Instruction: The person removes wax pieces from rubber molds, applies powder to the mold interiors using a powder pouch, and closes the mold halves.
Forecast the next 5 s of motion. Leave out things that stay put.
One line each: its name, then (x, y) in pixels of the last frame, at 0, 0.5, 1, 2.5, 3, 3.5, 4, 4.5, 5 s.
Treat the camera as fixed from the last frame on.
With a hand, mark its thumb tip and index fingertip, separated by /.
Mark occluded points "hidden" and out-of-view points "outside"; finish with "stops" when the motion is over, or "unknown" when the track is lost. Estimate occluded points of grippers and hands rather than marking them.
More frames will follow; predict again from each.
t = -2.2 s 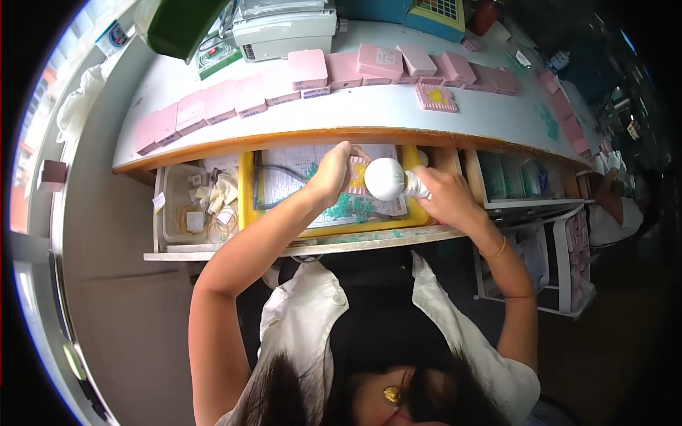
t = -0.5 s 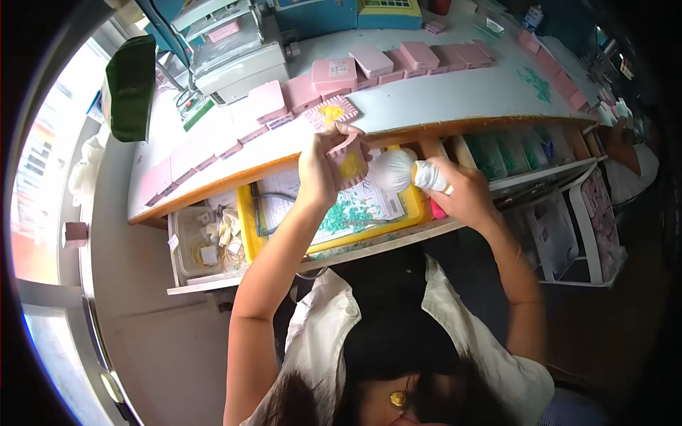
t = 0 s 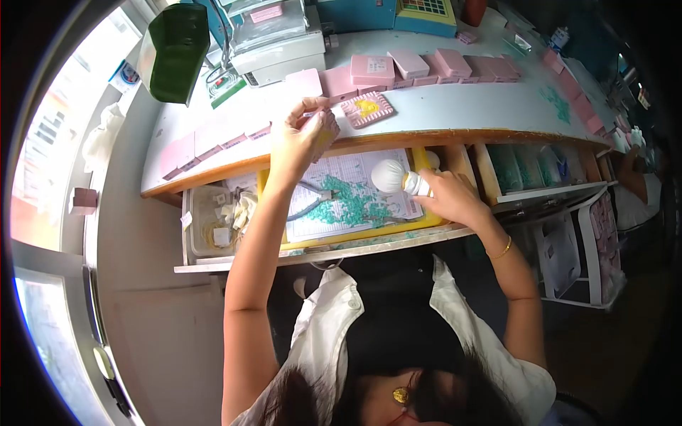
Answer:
white cloth powder pouch: (400, 179) (400, 195) (410, 197) stops
pink rubber mold half: (368, 109) (368, 109) (368, 109) (342, 120) (369, 118) (378, 116) (349, 132) (346, 120) (262, 32)
pink rubber mold half: (324, 130) (387, 112) (378, 124) (338, 108) (370, 106) (375, 107) (346, 125) (345, 111) (263, 22)
clear plastic plate: (271, 31) (271, 31) (271, 31) (271, 31) (269, 30) (243, 116) (319, 190) (348, 159) (265, 63)
closed pink rubber mold: (265, 14) (265, 14) (265, 14) (265, 14) (266, 14) (248, 77) (240, 118) (240, 118) hidden
left hand: (328, 112)/(333, 108) (396, 134)/(395, 104) (388, 140)/(368, 116) (352, 128)/(331, 108) (246, 39)/(263, 47) (195, 158)/(211, 155) (298, 231)/(320, 221) (324, 199)/(343, 197) (228, 95)/(252, 95)
right hand: (419, 198)/(427, 185) (420, 194)/(416, 170) (388, 130)/(385, 110) (364, 117)/(363, 84) (388, 127)/(394, 111) (380, 130)/(391, 107) (361, 157)/(365, 121) (359, 147)/(360, 99) (375, 127)/(376, 94)

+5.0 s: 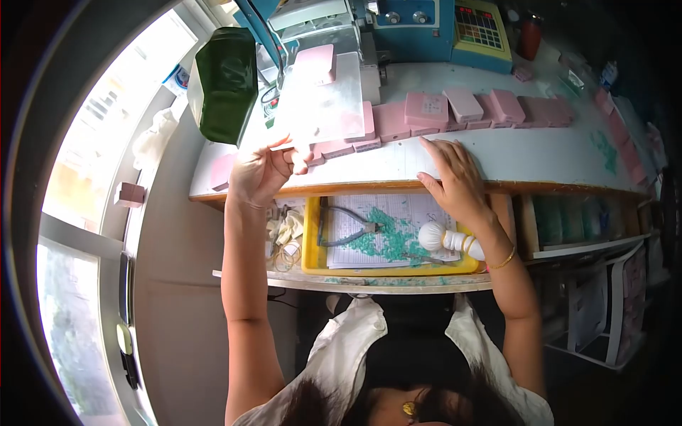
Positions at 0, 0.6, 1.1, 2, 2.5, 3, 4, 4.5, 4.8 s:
pink rubber mold half: (314, 68) (327, 43) hidden hidden hidden hidden hidden hidden hidden
pink rubber mold half: (314, 62) (327, 39) hidden hidden hidden hidden hidden hidden hidden
clear plastic plate: (318, 101) (327, 57) stops
closed pink rubber mold: hidden hidden hidden (221, 146) (212, 159) (205, 170) stops
pink rubber mold half: (561, 114) (561, 114) (561, 114) (574, 114) (581, 114) (443, 173) (434, 176) (379, 180) (373, 203)
pink rubber mold half: (561, 109) (561, 109) (561, 109) (574, 109) (580, 109) (447, 161) (483, 139) stops
green wax piece: hidden hidden hidden hidden hidden hidden (434, 180) (381, 184) (376, 205)
left hand: (280, 131)/(303, 133) (303, 68)/(312, 75) (341, 114)/(315, 74) (223, 141)/(222, 133) (220, 158)/(213, 151) (310, 143)/(290, 125) (418, 191)/(430, 205) (398, 208)/(401, 189) (360, 168)/(398, 172)
right hand: (423, 172)/(427, 139) (423, 171)/(426, 143) (533, 107)/(537, 96) (577, 119)/(582, 115) (590, 104)/(589, 107) (446, 179)/(455, 157) (436, 194)/(439, 150) (411, 199)/(400, 185) (402, 204)/(394, 195)

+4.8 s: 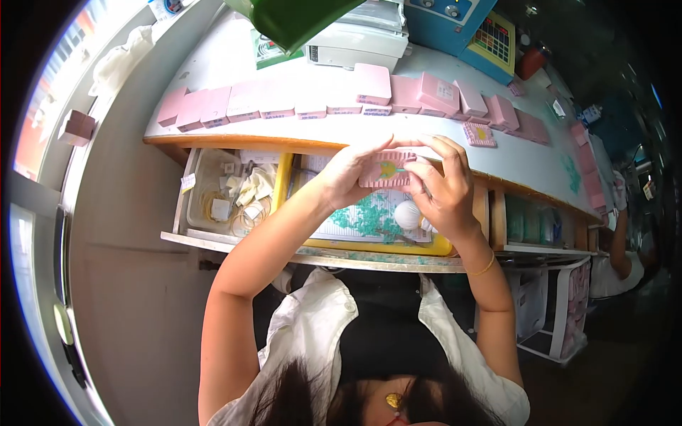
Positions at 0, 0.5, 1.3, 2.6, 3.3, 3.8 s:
white cloth powder pouch: (412, 216) (412, 216) (412, 216) (412, 216) (420, 217) (451, 188)
pink rubber mold half: (387, 169) (382, 174) (407, 152) (378, 115) (394, 191) (397, 201)
green wax piece: (391, 173) (389, 183) (427, 167) (540, 213) hidden hidden
left hand: (387, 130)/(418, 144) (373, 129)/(398, 153) (407, 162)/(401, 166) (366, 113)/(388, 95) (398, 164)/(415, 178) (400, 172)/(417, 198)
right hand: (415, 177)/(415, 165) (402, 193)/(406, 188) (438, 175)/(444, 174) (549, 215)/(547, 214) (445, 231)/(441, 201) (478, 209)/(474, 183)

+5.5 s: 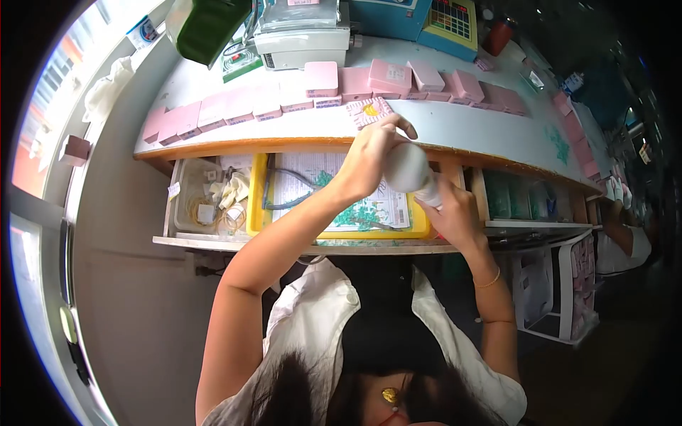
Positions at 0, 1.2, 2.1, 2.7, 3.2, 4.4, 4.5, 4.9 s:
white cloth powder pouch: (411, 173) (398, 204) stops
pink rubber mold half: (303, 2) (303, 2) (303, 2) (303, 2) (303, 2) (298, 10) (289, 24) (260, 91)
pink rubber mold half: hidden outside outside outside outside (300, 3) (290, 17) (260, 84)
clear plastic plate: (302, 16) (302, 16) (302, 16) (302, 16) (302, 16) (297, 37) (281, 58) (262, 167)
pink rubber mold half: (370, 112) (370, 112) (376, 118) (353, 180) (400, 130) (405, 130) (408, 117) (410, 121)
pink rubber mold half: (392, 141) (379, 118) (371, 160) (371, 160) (409, 109) (404, 122) (408, 111) (409, 115)
left hand: (388, 126)/(410, 136) (375, 135)/(381, 104) (370, 125)/(377, 104) (345, 161)/(356, 172) (409, 119)/(404, 106) (251, 56)/(267, 59) (225, 89)/(242, 95) (226, 185)/(244, 205)
right hand: (438, 195)/(452, 181) (399, 178)/(401, 165) (375, 141)/(397, 96) (377, 138)/(388, 113) (432, 88)/(433, 89) (409, 134)/(410, 122) (419, 127)/(417, 117) (404, 132)/(418, 109)

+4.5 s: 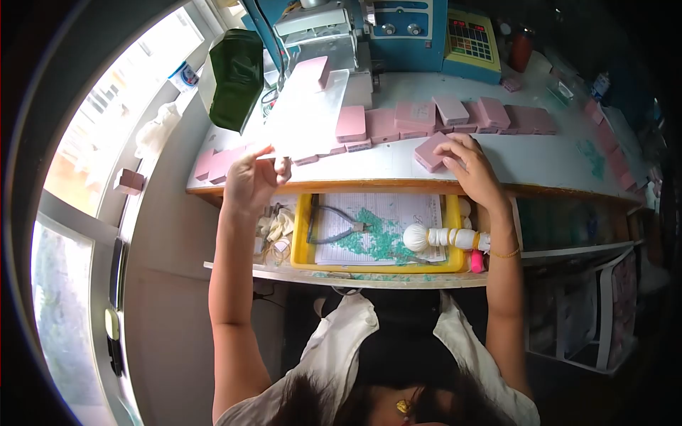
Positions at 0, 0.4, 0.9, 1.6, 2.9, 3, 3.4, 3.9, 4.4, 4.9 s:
pink rubber mold half: (311, 77) (294, 140) (294, 140) (294, 140) hidden hidden (283, 141) (204, 164) (216, 164) (216, 164)
pink rubber mold half: (310, 70) (293, 135) (293, 135) (293, 135) hidden hidden (282, 135) (205, 158) (216, 160) (216, 160)
clear plastic plate: (307, 112) (296, 211) (380, 200) (317, 90) (324, 63) stops
closed pink rubber mold: (204, 165) (204, 165) (204, 165) (204, 165) (204, 165) (204, 165) (204, 165) (218, 166) (238, 158) (238, 158)
pink rubber mold half: (433, 155) (435, 159) (390, 186) (315, 66) (322, 44) (322, 43) (322, 43) (322, 43) hidden hidden
pink rubber mold half: (433, 149) (434, 153) (392, 181) (316, 60) (322, 40) (322, 39) (322, 39) (322, 39) hidden hidden
pink rubber mold half: (545, 122) (545, 122) (545, 122) (545, 122) (554, 147) (522, 151) (400, 168) (419, 168) (415, 169) (410, 173)
pink rubber mold half: (545, 117) (545, 117) (545, 117) (545, 117) (555, 142) (523, 145) (406, 158) (422, 159) (420, 159) (461, 148)
left hand: (261, 143)/(275, 148) (266, 227)/(281, 243) (361, 242)/(377, 231) (279, 106)/(296, 110) (340, 111)/(307, 77) (338, 114)/(308, 77) (284, 139)/(276, 124) (205, 156)/(203, 153) (356, 180)/(367, 158) (386, 176)/(414, 200)
right hand: (444, 164)/(441, 154) (430, 170)/(441, 146) (395, 202)/(400, 178) (419, 166)/(418, 142) (550, 146)/(560, 140) (523, 157)/(533, 148) (411, 163)/(415, 146) (420, 183)/(429, 164) (419, 162)/(425, 157) (412, 190)/(417, 146)

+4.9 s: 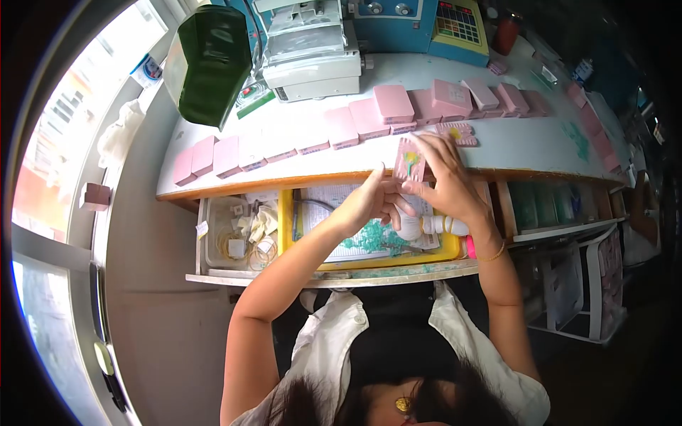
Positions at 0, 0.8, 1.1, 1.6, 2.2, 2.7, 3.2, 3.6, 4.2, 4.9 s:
white cloth powder pouch: (428, 225) (428, 225) (428, 225) (428, 225) (428, 225) (428, 225) (428, 225) (428, 225) (551, 192) (459, 189)
pink rubber mold half: (410, 162) (360, 198) (359, 198) (356, 168) (375, 156) (347, 161) (390, 196) (392, 191) (390, 211) (390, 168)
green wax piece: (410, 166) (369, 200) (364, 212) (391, 182) (506, 161) hidden hidden hidden hidden hidden
left hand: (383, 166)/(412, 190) (348, 159)/(386, 175) (349, 158)/(383, 178) (367, 179)/(369, 184) (373, 169)/(383, 149) (330, 158)/(356, 122) (387, 180)/(411, 167) (390, 171)/(415, 160) (386, 184)/(408, 205) (404, 172)/(408, 168)
right hand: (411, 180)/(417, 134) (383, 204)/(388, 199) (379, 218)/(386, 219) (400, 191)/(408, 189) (513, 169)/(518, 169) (560, 150)/(558, 148) (565, 145)/(567, 140) (566, 181)/(564, 178) (501, 221)/(523, 190) (464, 220)/(470, 189)

